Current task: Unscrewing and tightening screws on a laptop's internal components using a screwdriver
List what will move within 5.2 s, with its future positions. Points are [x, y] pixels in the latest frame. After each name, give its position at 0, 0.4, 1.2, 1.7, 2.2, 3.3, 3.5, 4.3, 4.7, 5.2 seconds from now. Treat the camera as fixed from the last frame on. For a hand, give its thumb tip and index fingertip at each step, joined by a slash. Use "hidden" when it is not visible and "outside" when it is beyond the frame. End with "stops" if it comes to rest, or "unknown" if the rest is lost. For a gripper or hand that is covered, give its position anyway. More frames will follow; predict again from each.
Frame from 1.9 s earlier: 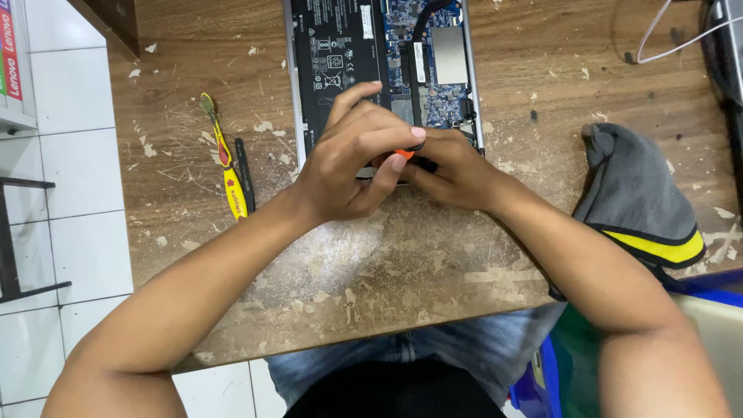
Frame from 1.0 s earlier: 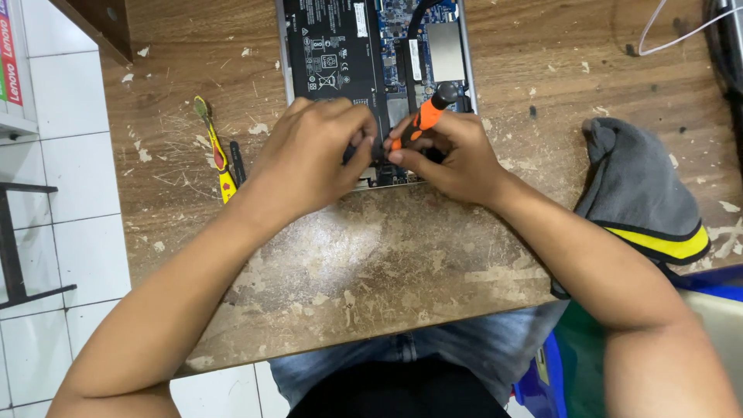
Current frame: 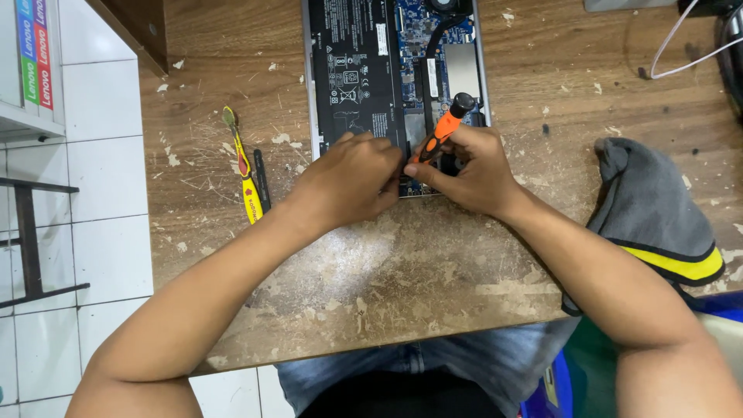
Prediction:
orange and black screwdriver: [439, 134] [440, 137] [442, 140] [455, 151] [446, 171] [417, 161] [410, 162] [374, 160] [364, 153] [344, 165]
left hand: [392, 191]/[388, 177] [395, 190]/[390, 177] [398, 187]/[388, 173] [390, 170]/[384, 171] [373, 174]/[378, 176] [359, 179]/[367, 171] [356, 178]/[359, 171] [314, 178]/[313, 172] [302, 163]/[305, 160] [303, 150]/[301, 154]
right hand: [407, 164]/[417, 152] [407, 165]/[412, 152] [407, 164]/[411, 150] [408, 163]/[412, 154] [413, 171]/[410, 164] [404, 176]/[406, 163] [399, 175]/[402, 162] [384, 161]/[374, 151] [372, 161]/[364, 147] [350, 171]/[342, 160]

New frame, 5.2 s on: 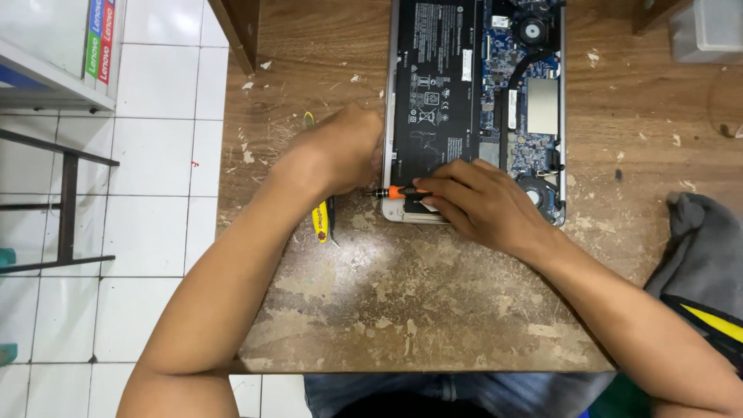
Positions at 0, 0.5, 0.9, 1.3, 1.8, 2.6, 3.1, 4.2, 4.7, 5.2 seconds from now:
orange and black screwdriver: [418, 192] [423, 193] [418, 195] [416, 193] [420, 193] [439, 174] [526, 166] [556, 165] [545, 175] [531, 171]
opened laptop with exposed internals: [476, 102] [476, 102] [476, 102] [476, 102] [476, 102] [476, 102] [476, 102] [487, 138] [485, 163] [482, 166]
left hand: [371, 168]/[367, 171] [369, 180]/[357, 169] [368, 174]/[365, 182] [364, 183]/[363, 184] [355, 183]/[353, 185] [364, 173]/[358, 170] [456, 211]/[470, 174] [474, 275]/[488, 218] [461, 300]/[480, 244] [475, 262]/[476, 244]
right hand: [423, 198]/[417, 186] [428, 202]/[420, 189] [425, 202]/[417, 190] [433, 202]/[414, 197] [443, 200]/[415, 196] [458, 177]/[452, 161] [533, 156]/[524, 140] [551, 154]/[544, 139] [535, 175]/[543, 143] [491, 194]/[572, 131]

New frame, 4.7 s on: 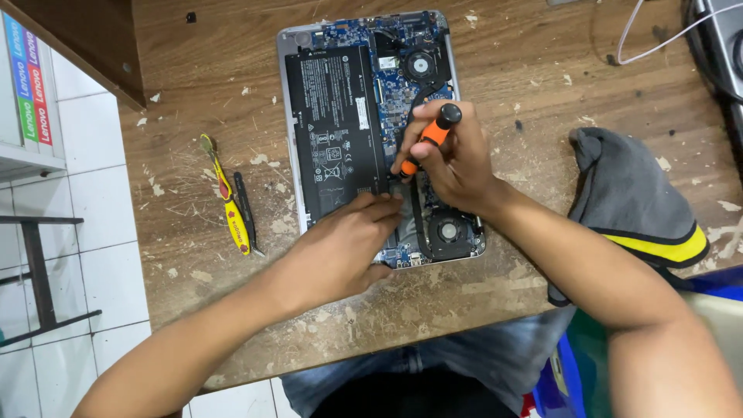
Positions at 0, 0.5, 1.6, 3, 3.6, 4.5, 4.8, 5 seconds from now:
orange and black screwdriver: [427, 142] [414, 141] [406, 160] [402, 162] [400, 166] [392, 166] [394, 165] [386, 172]
left hand: [390, 277]/[399, 220] [396, 238]/[396, 220] [386, 205]/[381, 178] [387, 204]/[382, 181] [387, 203]/[383, 181] [387, 192]/[379, 178] stops
right hand: [417, 144]/[419, 111] [392, 170]/[429, 95] [382, 180]/[395, 132] [395, 180]/[402, 141] [392, 182]/[395, 149] [397, 178]/[384, 148] [389, 181]/[381, 146] [385, 185]/[367, 159]

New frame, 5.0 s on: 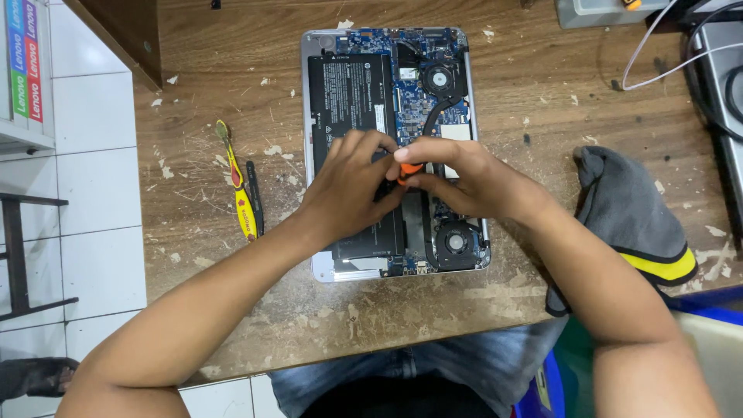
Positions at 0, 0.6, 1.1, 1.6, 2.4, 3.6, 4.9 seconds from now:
orange and black screwdriver: [407, 170] [412, 161] [413, 159] [414, 158] [419, 154] [414, 157] [413, 159]
right hand: [403, 182]/[392, 154] [405, 177]/[397, 140] [411, 173]/[403, 133] [402, 178]/[397, 135] [406, 172]/[410, 126] [412, 168]/[399, 129] [413, 177]/[406, 141]

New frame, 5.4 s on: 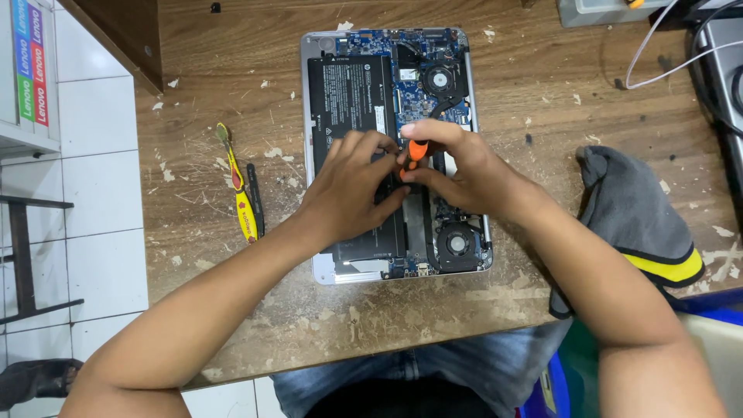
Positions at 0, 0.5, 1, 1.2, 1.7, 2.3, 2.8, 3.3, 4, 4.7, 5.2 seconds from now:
left hand: [401, 194]/[393, 175] [400, 194]/[393, 174] [400, 195]/[392, 176] [401, 192]/[393, 175] [401, 192]/[394, 174] [399, 194]/[394, 175] [398, 193]/[393, 175] [400, 193]/[393, 176] [404, 191]/[397, 178] [409, 194]/[394, 185] [416, 186]/[401, 176]
right hand: [406, 175]/[401, 124] [411, 179]/[403, 144] [408, 174]/[401, 130] [407, 176]/[400, 130] [401, 180]/[395, 133] [404, 181]/[401, 140] [404, 182]/[401, 137] [404, 178]/[401, 134] [403, 181]/[395, 139] [404, 180]/[393, 157] [408, 172]/[406, 159]

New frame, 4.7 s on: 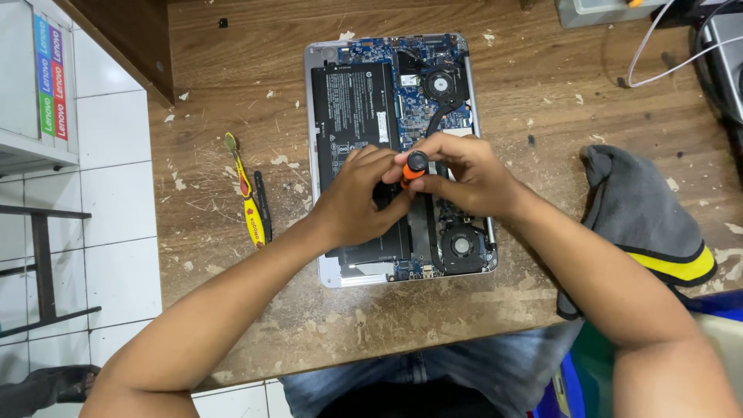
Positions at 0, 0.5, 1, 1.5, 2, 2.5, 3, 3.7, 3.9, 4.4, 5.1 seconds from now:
orange and black screwdriver: [413, 171] [418, 161] [417, 162] [422, 159] [415, 158] [425, 156] [418, 163] [421, 167] [415, 170] [417, 165] [407, 174]
left hand: [413, 197]/[397, 188] [419, 189]/[404, 180] [416, 188]/[402, 180] [414, 189]/[407, 181] [418, 186]/[409, 183] [416, 184]/[412, 179] [414, 185]/[408, 179] [417, 189]/[407, 181] [419, 188]/[401, 179] [417, 187]/[401, 177] [420, 190]/[399, 184]
right hand: [406, 183]/[395, 162] [410, 176]/[408, 163] [406, 186]/[412, 162] [404, 192]/[394, 165] [411, 187]/[395, 166] [416, 177]/[392, 171] [414, 180]/[394, 173] [412, 191]/[398, 167] stops

